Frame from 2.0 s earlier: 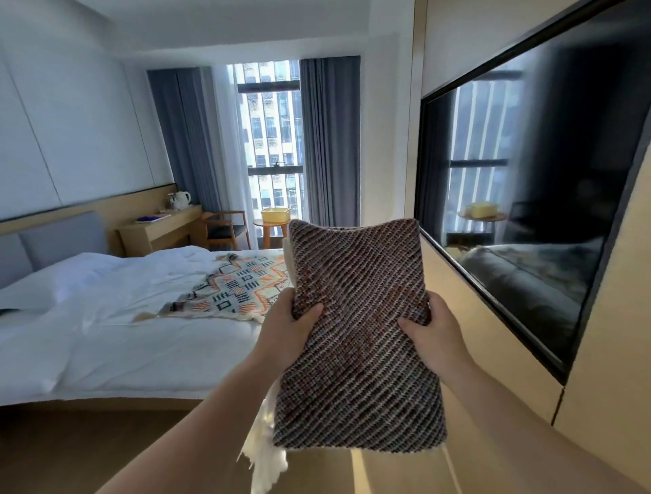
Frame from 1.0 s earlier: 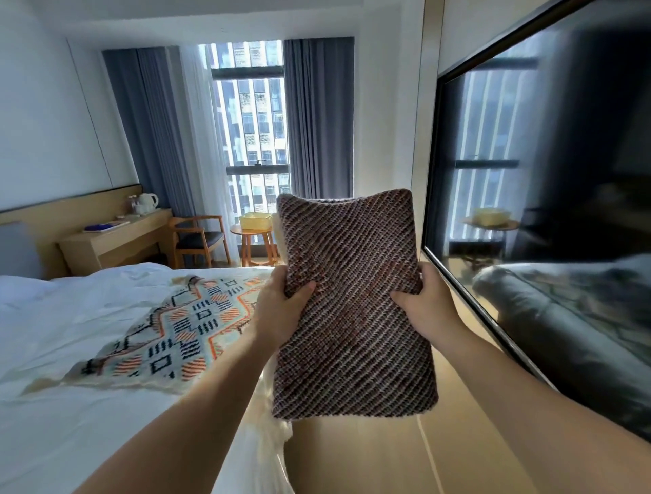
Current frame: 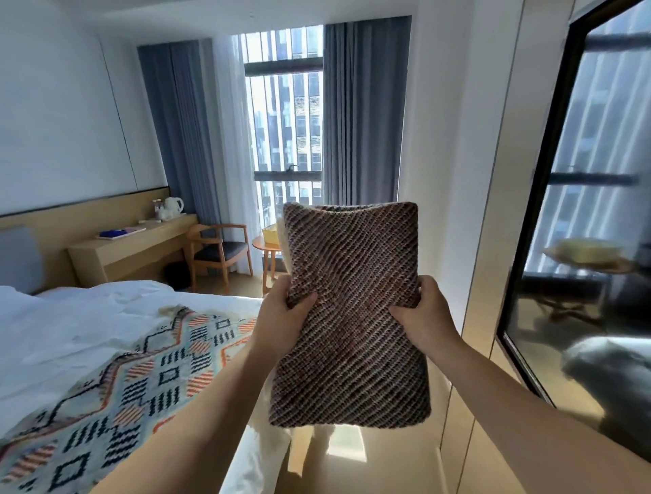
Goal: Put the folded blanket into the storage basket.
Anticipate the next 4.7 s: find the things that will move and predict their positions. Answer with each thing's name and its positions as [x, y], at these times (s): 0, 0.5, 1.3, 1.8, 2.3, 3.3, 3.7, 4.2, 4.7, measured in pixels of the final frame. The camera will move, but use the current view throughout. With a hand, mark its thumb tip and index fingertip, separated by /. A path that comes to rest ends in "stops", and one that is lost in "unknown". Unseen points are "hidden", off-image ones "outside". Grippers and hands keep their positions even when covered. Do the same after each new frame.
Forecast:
folded brown knitted blanket: [351, 314] [348, 255] [363, 227] [354, 217] [338, 208] [329, 200] [313, 198] [298, 197] [289, 205]
left hand: [315, 291]/[310, 282] [327, 242]/[324, 236] [350, 218]/[346, 215] [342, 210]/[339, 207] [328, 203]/[326, 201] [322, 197]/[318, 197] [306, 195]/[304, 195] [291, 195]/[288, 195] [282, 206]/[280, 207]
right hand: [387, 301]/[402, 281] [372, 251]/[382, 239] [375, 221]/[381, 215] [364, 212]/[368, 208] [347, 204]/[350, 201] [334, 197]/[335, 194] [319, 196]/[320, 193] [303, 196]/[303, 194] [293, 204]/[293, 202]

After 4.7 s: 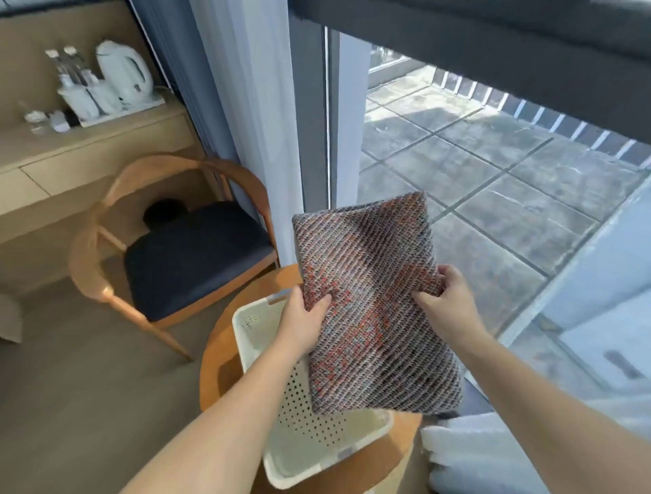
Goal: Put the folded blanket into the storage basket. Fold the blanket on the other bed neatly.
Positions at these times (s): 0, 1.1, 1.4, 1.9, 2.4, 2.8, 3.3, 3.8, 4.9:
folded brown knitted blanket: [373, 306] [305, 376] [309, 382] [302, 373] [301, 385] [301, 385] hidden hidden hidden
left hand: [330, 293]/[321, 285] [288, 345]/[273, 323] [284, 354]/[266, 337] [305, 397]/[281, 378] [268, 363]/[248, 339] outside unknown
right hand: [414, 294]/[425, 272] [318, 343]/[306, 315] [307, 343]/[313, 317] [318, 396]/[328, 359] [296, 364]/[299, 333] [71, 344]/[83, 307] outside unknown

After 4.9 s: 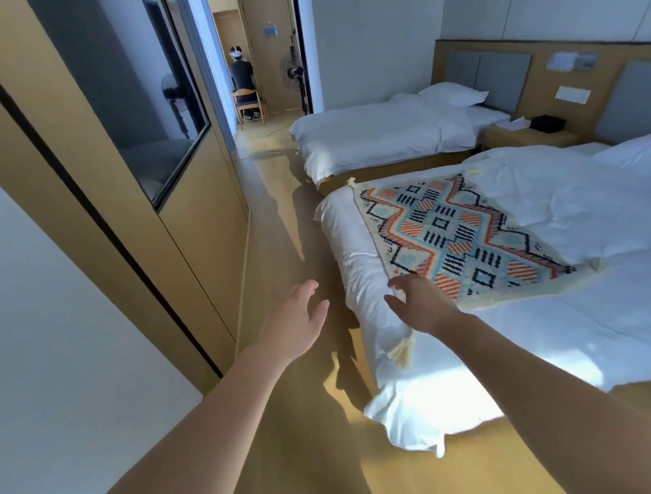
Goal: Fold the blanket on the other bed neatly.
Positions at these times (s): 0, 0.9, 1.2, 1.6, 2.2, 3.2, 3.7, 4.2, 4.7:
geometric patterned blanket with tassels: [442, 229] [442, 229] [442, 229] [442, 229] [442, 229] [453, 255] [461, 248] [443, 252] [439, 242]
left hand: [326, 299]/[317, 280] [327, 189]/[331, 182] [366, 188]/[372, 183] [411, 182]/[418, 177] [475, 224]/[486, 219] [506, 257]/[517, 251] [515, 247]/[530, 236] [501, 236]/[500, 238] [461, 231]/[462, 236]
right hand: [388, 297]/[391, 283] [361, 206]/[369, 205] [395, 211]/[405, 212] [439, 207]/[448, 209] [481, 245]/[498, 250] [572, 282]/[588, 276] [577, 276]/[569, 275] [547, 274]/[540, 275] [507, 285]/[501, 278]

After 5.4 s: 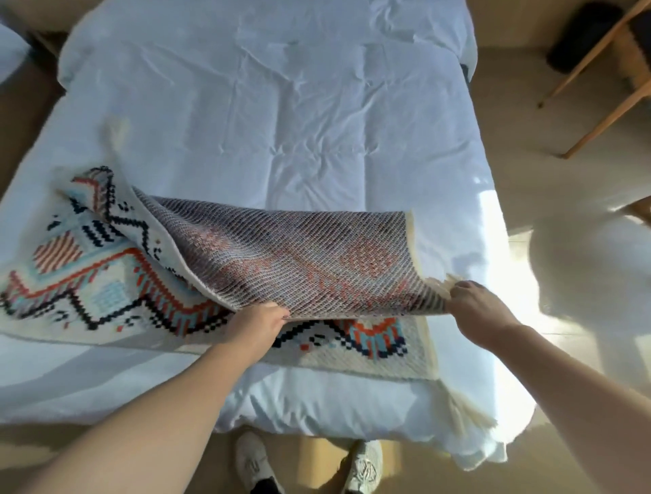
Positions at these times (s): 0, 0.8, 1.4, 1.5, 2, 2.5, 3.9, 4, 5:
geometric patterned blanket with tassels: [244, 270] [249, 277] [247, 269] [247, 269] [247, 269] [247, 269] [219, 283] [220, 286] [250, 281]
left hand: [281, 314]/[288, 310] [259, 369]/[271, 348] [25, 407]/[54, 368] outside outside outside [65, 190]/[67, 189] [41, 197]/[36, 195] outside
right hand: [463, 310]/[461, 322] [429, 380]/[415, 371] [251, 355]/[245, 373] [176, 360]/[176, 370] [41, 314]/[60, 321] [71, 222]/[77, 221] [88, 204]/[87, 210] [92, 217]/[86, 222] [46, 331]/[46, 334]

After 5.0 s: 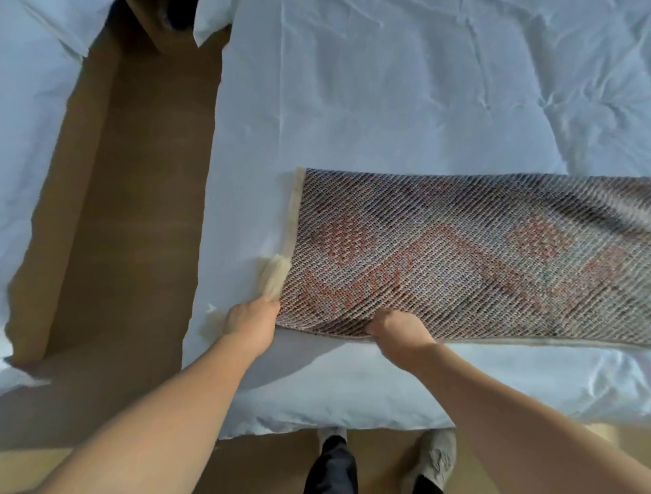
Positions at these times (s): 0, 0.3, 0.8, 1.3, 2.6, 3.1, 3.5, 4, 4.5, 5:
geometric patterned blanket with tassels: [488, 260] [499, 261] [457, 261] [457, 261] [457, 261] [461, 272] [495, 254] [510, 262] [501, 275] [479, 263]
left hand: [263, 316]/[272, 313] [329, 324]/[331, 311] [494, 278]/[476, 243] [558, 280]/[528, 243] outside outside outside outside outside outside/[617, 348]
right hand: [383, 332]/[376, 336] [417, 338]/[414, 331] [518, 275]/[529, 246] outside outside outside outside outside outside outside

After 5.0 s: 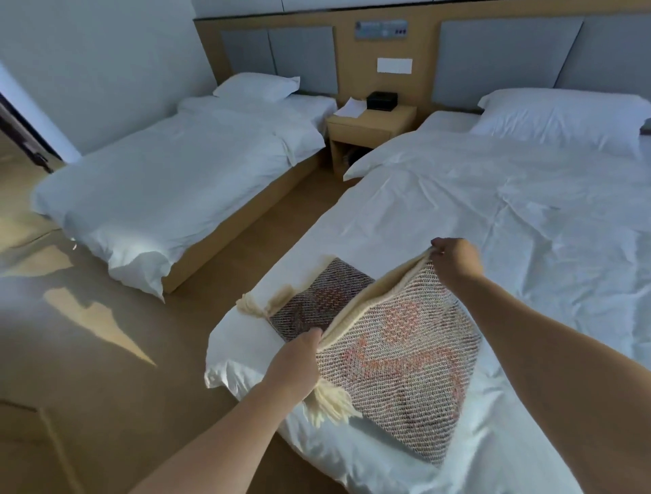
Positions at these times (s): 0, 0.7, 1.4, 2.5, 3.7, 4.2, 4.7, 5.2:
geometric patterned blanket with tassels: [381, 346] [352, 343] [350, 338] [358, 330] [363, 331] [344, 314] [322, 305] [323, 310]
left hand: [308, 348]/[321, 322] [267, 306]/[276, 298] [272, 315]/[280, 297] [385, 392]/[392, 370] [412, 421]/[418, 388] [379, 364]/[382, 329] [292, 307]/[297, 288] [280, 311]/[287, 292]
right hand: [443, 255]/[432, 244] [358, 246]/[354, 249] [338, 260]/[337, 259] [419, 329]/[441, 316] [444, 335]/[461, 326] [386, 276]/[403, 262] [336, 254]/[348, 245] [326, 258]/[337, 253]

